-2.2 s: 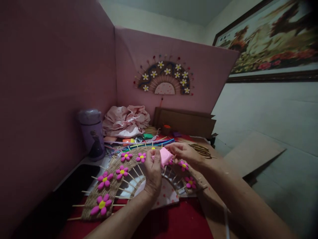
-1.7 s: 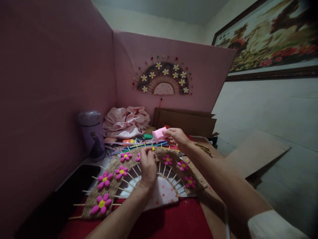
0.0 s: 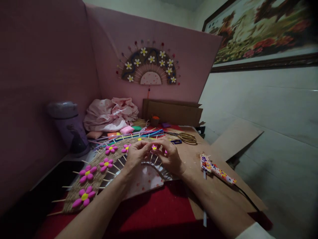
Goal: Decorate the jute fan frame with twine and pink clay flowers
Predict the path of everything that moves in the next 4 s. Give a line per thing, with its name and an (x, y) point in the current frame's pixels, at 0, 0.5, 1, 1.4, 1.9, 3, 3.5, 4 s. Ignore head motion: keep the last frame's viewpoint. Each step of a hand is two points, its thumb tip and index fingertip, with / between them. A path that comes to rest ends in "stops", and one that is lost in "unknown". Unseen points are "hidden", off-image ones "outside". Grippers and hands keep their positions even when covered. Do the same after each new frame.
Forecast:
left hand: (153, 143)/(151, 147) (156, 144)/(153, 152) stops

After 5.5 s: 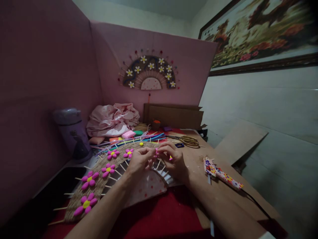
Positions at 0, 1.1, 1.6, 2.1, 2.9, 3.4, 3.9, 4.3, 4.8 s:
pink clay packet: (128, 135) (128, 135) (128, 135) (125, 137) (147, 137) (148, 147) (147, 148) (148, 148) (150, 142)
left hand: (157, 148)/(155, 156) (158, 149)/(156, 156) (151, 146)/(150, 148) (144, 147)/(145, 152) (137, 141)/(139, 146) (145, 142)/(147, 146) (145, 142)/(146, 144) (145, 142)/(147, 145) (152, 147)/(149, 154)
right hand: (159, 154)/(157, 153) (158, 155)/(156, 154) (145, 129)/(145, 133) (122, 137)/(127, 132) (146, 127)/(147, 131) (155, 143)/(159, 151) (156, 144)/(158, 150) (157, 145)/(162, 150) (153, 150)/(159, 154)

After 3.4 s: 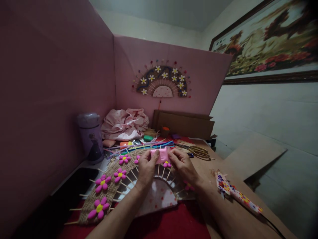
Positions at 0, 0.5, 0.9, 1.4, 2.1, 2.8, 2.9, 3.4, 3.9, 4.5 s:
left hand: (159, 150)/(159, 154) (159, 150)/(158, 152) (160, 150)/(159, 153) (166, 156)/(162, 163) (168, 162)/(164, 171) (162, 156)/(159, 164) (163, 157)/(160, 165) (160, 149)/(155, 146) (165, 151)/(163, 153) (165, 150)/(162, 154)
right hand: (169, 152)/(172, 160) (170, 154)/(171, 159) (171, 155)/(175, 160) (167, 159)/(172, 163) (169, 164)/(174, 169) (169, 161)/(162, 157) (168, 161)/(161, 153) (172, 153)/(168, 151) (168, 157)/(164, 153) (167, 159)/(165, 153)

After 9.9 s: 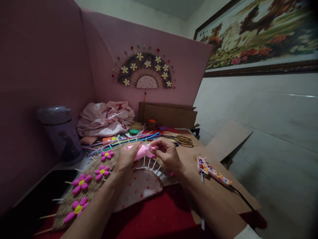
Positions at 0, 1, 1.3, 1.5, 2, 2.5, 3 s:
left hand: (145, 142)/(143, 148) (149, 143)/(145, 153) (145, 142)/(143, 149) (145, 143)/(144, 149) (148, 144)/(147, 148) (152, 151)/(151, 148) (149, 150)/(150, 149)

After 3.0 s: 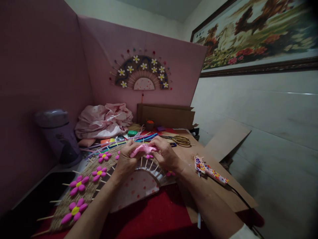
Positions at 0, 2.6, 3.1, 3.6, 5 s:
pink clay packet: (143, 149) (142, 154) (139, 157) (135, 160) (134, 147)
clear bag of multicolored clay packets: hidden hidden hidden (24, 170) (123, 131)

